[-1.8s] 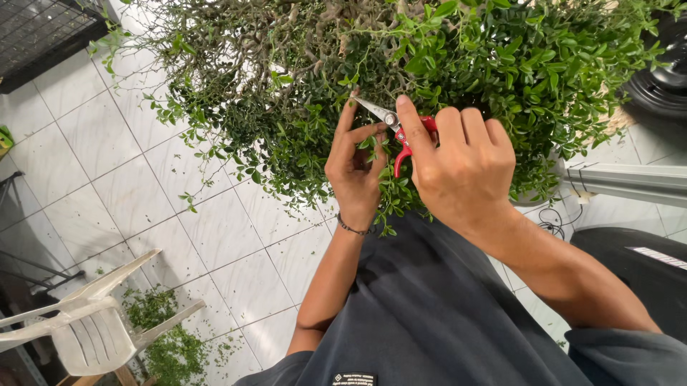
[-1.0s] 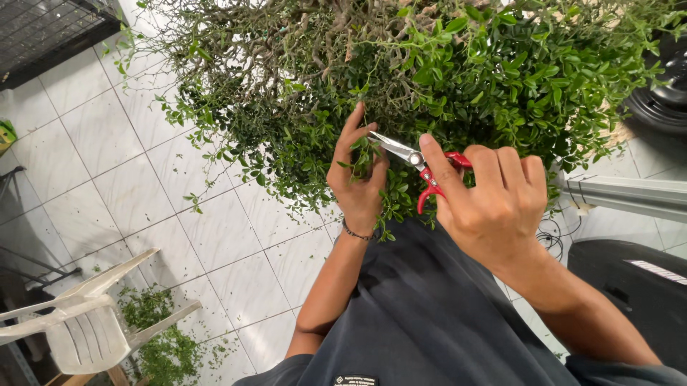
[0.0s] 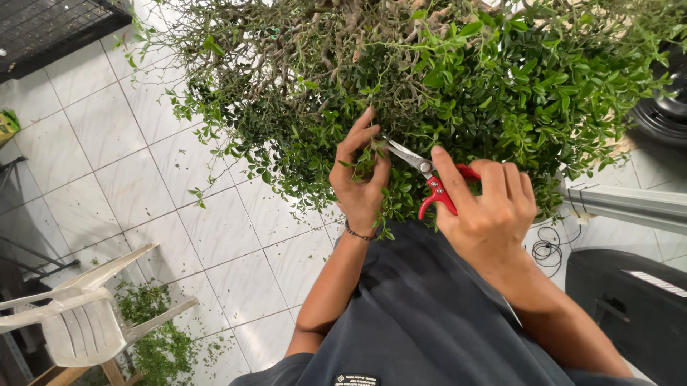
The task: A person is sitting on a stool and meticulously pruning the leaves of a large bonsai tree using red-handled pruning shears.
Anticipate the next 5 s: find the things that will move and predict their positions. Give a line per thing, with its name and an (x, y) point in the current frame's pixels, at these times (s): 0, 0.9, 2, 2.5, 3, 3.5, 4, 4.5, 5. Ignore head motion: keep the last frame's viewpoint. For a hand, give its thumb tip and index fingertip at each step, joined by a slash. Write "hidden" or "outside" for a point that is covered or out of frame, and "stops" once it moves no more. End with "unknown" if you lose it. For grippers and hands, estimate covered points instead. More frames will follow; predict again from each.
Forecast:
red-handled pruning shears: (433, 177) (421, 180) (410, 188) (407, 186) (406, 186) (403, 187) (434, 215) (493, 207) (476, 167)
left hand: (384, 155)/(377, 137) (390, 155)/(382, 138) (382, 147)/(377, 138) (380, 146)/(377, 139) (381, 147)/(378, 141) (382, 149)/(378, 144) (374, 148)/(369, 140) (387, 158)/(376, 131) (390, 130)/(385, 125)
right hand: (468, 189)/(437, 156) (443, 183)/(422, 160) (436, 189)/(407, 167) (433, 186)/(404, 164) (429, 192)/(404, 165) (422, 192)/(401, 169) (450, 217)/(429, 195) (486, 221)/(492, 196) (504, 181)/(487, 157)

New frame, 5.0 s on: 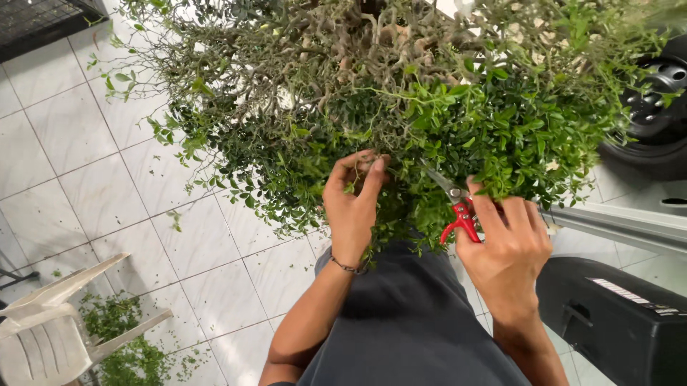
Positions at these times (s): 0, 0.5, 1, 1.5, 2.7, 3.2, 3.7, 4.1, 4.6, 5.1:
red-handled pruning shears: (460, 206) (434, 194) (429, 191) (436, 189) (436, 190) (430, 183) (430, 183) (441, 189) (429, 188) (428, 187)
left hand: (379, 169)/(374, 163) (365, 163)/(365, 164) (366, 166)/(368, 164) stops
right hand: (486, 220)/(471, 198) (447, 215)/(442, 182) (445, 213)/(436, 181) (461, 199)/(445, 172) (481, 205)/(446, 167) (458, 191)/(441, 171) (456, 189)/(441, 171) (462, 201)/(451, 176) (438, 210)/(441, 174) (438, 205)/(441, 175)

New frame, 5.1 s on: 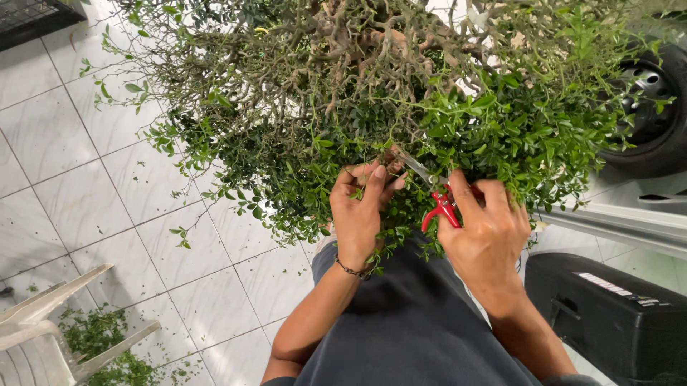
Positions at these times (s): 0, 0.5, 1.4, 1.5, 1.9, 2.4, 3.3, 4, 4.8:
red-handled pruning shears: (439, 193) (432, 194) (463, 215) (493, 234) hidden hidden hidden (451, 256) (430, 241)
left hand: (379, 176)/(380, 176) (379, 177)/(380, 179) (389, 186)/(390, 177) (386, 191)/(385, 184) (381, 184)/(379, 170) (387, 177)/(387, 166) (321, 219)/(341, 221) (401, 233)/(399, 211) (397, 234)/(398, 209)
right hand: (449, 210)/(453, 181) (453, 203)/(447, 187) (468, 230)/(470, 193) (477, 255)/(479, 219) outside (643, 327)/(598, 338) outside (452, 274)/(463, 245) (437, 257)/(445, 241)

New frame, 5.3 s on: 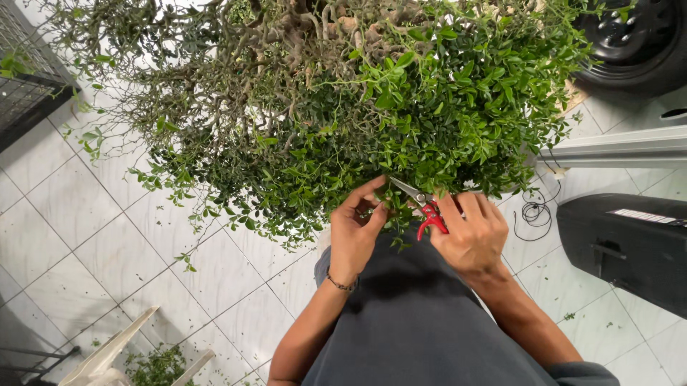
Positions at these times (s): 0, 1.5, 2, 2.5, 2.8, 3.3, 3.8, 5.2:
right hand: (445, 216)/(440, 200) (429, 226)/(434, 206) (445, 224)/(444, 196) (447, 215)/(444, 203) (445, 225)/(445, 198) (439, 221)/(439, 198) (432, 221)/(438, 203) (446, 212)/(442, 192)

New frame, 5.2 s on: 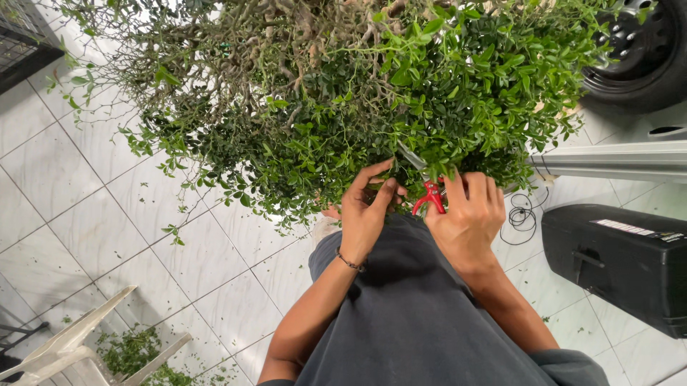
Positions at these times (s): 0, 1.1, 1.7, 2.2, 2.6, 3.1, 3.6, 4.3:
red-handled pruning shears: (430, 184) (423, 184) (439, 170) (441, 167) (438, 169) (448, 170) stops
right hand: (450, 201)/(449, 180) (439, 201)/(440, 179) (462, 195)/(458, 162) (473, 184)/(461, 161) (474, 179)/(457, 158) (483, 178)/(470, 155) (484, 183)/(467, 155) (485, 173)/(467, 154)

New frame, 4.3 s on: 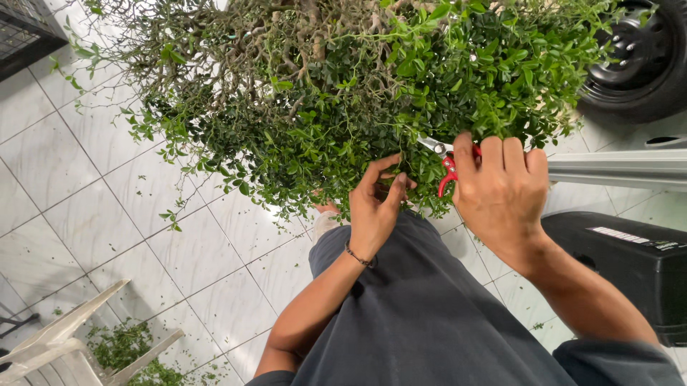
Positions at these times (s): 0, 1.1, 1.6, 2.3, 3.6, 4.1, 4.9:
red-handled pruning shears: (448, 160) (445, 158) (444, 155) (445, 158) (416, 184) (412, 178) (413, 175)
left hand: (401, 181)/(402, 161) (400, 181)/(400, 161) (401, 182)/(401, 161) (401, 181)/(402, 160) (378, 149)/(370, 138) (373, 144)/(369, 138) (372, 145)/(367, 136)
right hand: (485, 164)/(468, 144) (480, 162)/(463, 148) (482, 157)/(460, 138) (479, 157)/(460, 142) (428, 182)/(404, 207) (420, 177)/(404, 203) (423, 171)/(414, 199)

